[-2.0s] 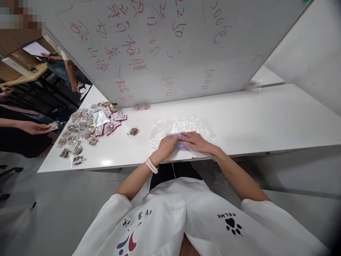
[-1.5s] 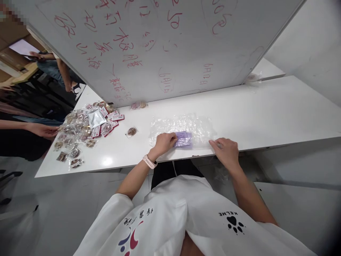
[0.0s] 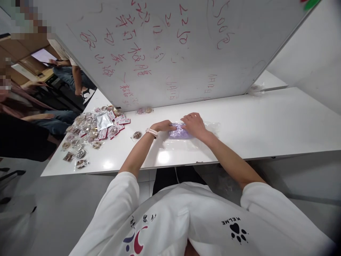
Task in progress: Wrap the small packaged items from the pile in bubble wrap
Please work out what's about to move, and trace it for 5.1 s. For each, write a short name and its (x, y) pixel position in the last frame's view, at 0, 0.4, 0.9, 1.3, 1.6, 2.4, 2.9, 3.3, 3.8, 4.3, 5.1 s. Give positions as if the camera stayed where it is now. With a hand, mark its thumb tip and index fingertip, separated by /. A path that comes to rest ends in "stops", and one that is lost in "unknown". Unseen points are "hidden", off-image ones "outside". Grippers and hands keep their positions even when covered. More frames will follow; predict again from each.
purple flat packet: (180, 130) (180, 132) (179, 131) (179, 132) (183, 131) (181, 131) (182, 132) (193, 138) (300, 95) (276, 110) (276, 110)
clear bubble wrap sheet: (185, 130) (184, 132) (184, 131) (188, 131) (192, 132) (183, 131) (183, 133) (193, 138) (300, 95) (276, 110) (276, 110)
left hand: (176, 129)/(169, 130) (171, 134)/(170, 131) (163, 135)/(161, 135) (170, 124)/(169, 120) (183, 133)/(185, 125) (182, 139)/(185, 128) (182, 131)/(172, 124) (190, 140)/(184, 126) (199, 145)/(200, 138) (154, 132)/(154, 128) (127, 122)/(121, 123)
right hand: (180, 127)/(180, 123) (179, 137)/(179, 126) (179, 137)/(177, 128) (179, 137)/(177, 129) (183, 139)/(179, 134) (182, 136)/(179, 128) (181, 138)/(179, 129) (198, 140)/(199, 128) (279, 104)/(284, 97) (215, 133)/(217, 124) (184, 149)/(183, 141)

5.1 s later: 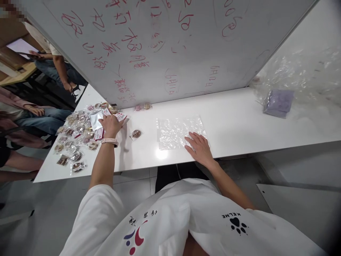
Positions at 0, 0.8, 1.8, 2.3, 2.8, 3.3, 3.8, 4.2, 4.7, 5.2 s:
clear bubble wrap sheet: (181, 133) (181, 133) (181, 133) (178, 134) (178, 133) (177, 132) (177, 131) (178, 130) (181, 131) (189, 132)
small red and white packet: (113, 125) (129, 116) (180, 138) (181, 138) (180, 138) (180, 138) (180, 138) (180, 138) (180, 138) (189, 134)
left hand: (125, 120)/(118, 122) (130, 123)/(128, 120) (171, 156)/(170, 145) (179, 142)/(180, 138) (176, 142)/(178, 139) (176, 143)/(177, 140) (176, 143)/(177, 140) (176, 143)/(177, 141) (177, 143)/(177, 141) (184, 137)/(187, 134)
right hand: (186, 146)/(185, 138) (188, 145)/(187, 136) (200, 152)/(202, 140) (194, 144)/(192, 143) (204, 136)/(201, 136) (200, 144)/(200, 128) (200, 137)/(201, 126) (202, 135)/(196, 136) (202, 132)/(199, 128) (225, 134)/(218, 131)

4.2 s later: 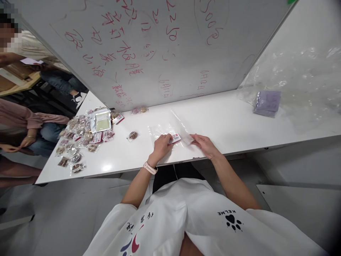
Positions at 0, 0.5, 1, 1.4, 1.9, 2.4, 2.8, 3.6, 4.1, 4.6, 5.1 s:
clear bubble wrap sheet: (173, 131) (175, 132) (184, 133) (185, 133) (184, 132) (186, 136) (185, 138) (187, 136) (187, 133) (186, 138) (187, 146)
small red and white packet: (174, 139) (174, 138) (183, 134) (183, 134) (181, 134) (183, 139) (183, 140) (183, 140) (182, 140) (183, 145) (183, 154)
left hand: (171, 143)/(171, 141) (171, 143)/(171, 141) (178, 138)/(181, 135) (179, 145)/(180, 138) (178, 147)/(177, 139) (182, 161)/(181, 153) (180, 156)/(179, 156) (176, 140)/(178, 141) (176, 138)/(178, 140) (176, 143)/(179, 143) (181, 157)/(181, 154)
right hand: (194, 134)/(189, 136) (194, 132)/(192, 129) (217, 133)/(211, 131) (199, 134)/(194, 130) (184, 135)/(179, 130) (184, 141)/(180, 135) (184, 144)/(180, 136) (198, 142)/(198, 146) (189, 142)/(185, 135) (186, 149)/(183, 142) (189, 159)/(182, 151)

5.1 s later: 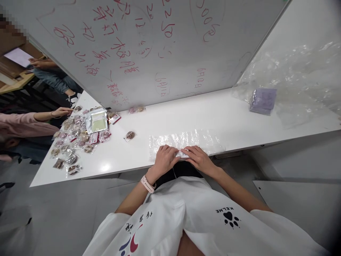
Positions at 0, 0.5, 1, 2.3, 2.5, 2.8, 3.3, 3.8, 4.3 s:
clear bubble wrap sheet: (185, 144) (185, 145) (184, 140) (184, 139) (183, 141) (188, 140) (193, 140) (185, 139) (184, 139)
small red and white packet: (181, 153) (182, 150) (181, 141) (177, 141) (178, 141) (179, 141) hidden hidden hidden
left hand: (179, 156)/(179, 153) (178, 152)/(177, 149) (176, 139)/(177, 137) (163, 139)/(158, 137) (158, 139)/(148, 134) (169, 139)/(162, 134) (183, 146)/(187, 144) (183, 146)/(187, 145) (181, 149)/(186, 142)
right hand: (187, 158)/(180, 150) (185, 152)/(184, 148) (183, 136)/(187, 132) (181, 145)/(177, 136) (181, 145)/(176, 136) (182, 146)/(176, 138) (188, 149)/(185, 148) (194, 144)/(192, 139) (184, 149)/(180, 140)

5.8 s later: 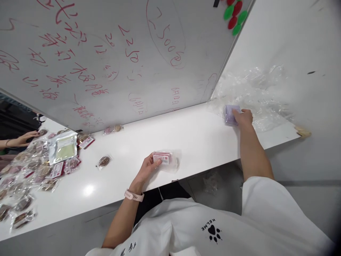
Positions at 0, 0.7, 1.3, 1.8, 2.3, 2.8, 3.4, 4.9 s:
purple flat packet: hidden (189, 151) (193, 146) (192, 148) hidden hidden (189, 140) (213, 100)
clear bubble wrap sheet: hidden (189, 151) (193, 146) (192, 148) hidden hidden (189, 140) (213, 100)
clear bubble wrap sheet: (166, 159) (188, 145) (188, 143) (188, 146) hidden hidden (193, 135) (216, 95)
small red and white packet: (161, 158) (185, 142) (185, 141) (185, 143) hidden hidden (194, 132) (216, 93)
large crumpled clear plastic sheet: (253, 97) (253, 97) (253, 100) (259, 107) (217, 122) (136, 149) (136, 149) (136, 134)
left hand: (162, 159)/(164, 155) (183, 142)/(184, 141) (185, 139)/(184, 141) (182, 144)/(182, 141) unknown

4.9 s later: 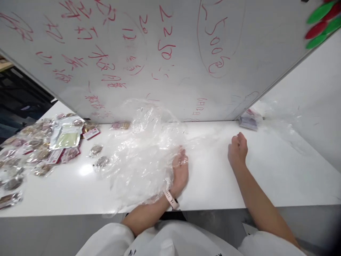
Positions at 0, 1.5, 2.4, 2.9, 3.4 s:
large crumpled clear plastic sheet: (147, 153) outside (236, 243) (230, 252) hidden
left hand: (188, 155)/(185, 147) (90, 201)/(80, 193) (104, 189)/(108, 181) (74, 187)/(75, 173) (143, 165)/(151, 155)
right hand: (235, 137)/(241, 132) (199, 200)/(201, 182) (186, 184)/(188, 177) (198, 176)/(197, 178) (196, 186)/(193, 189)

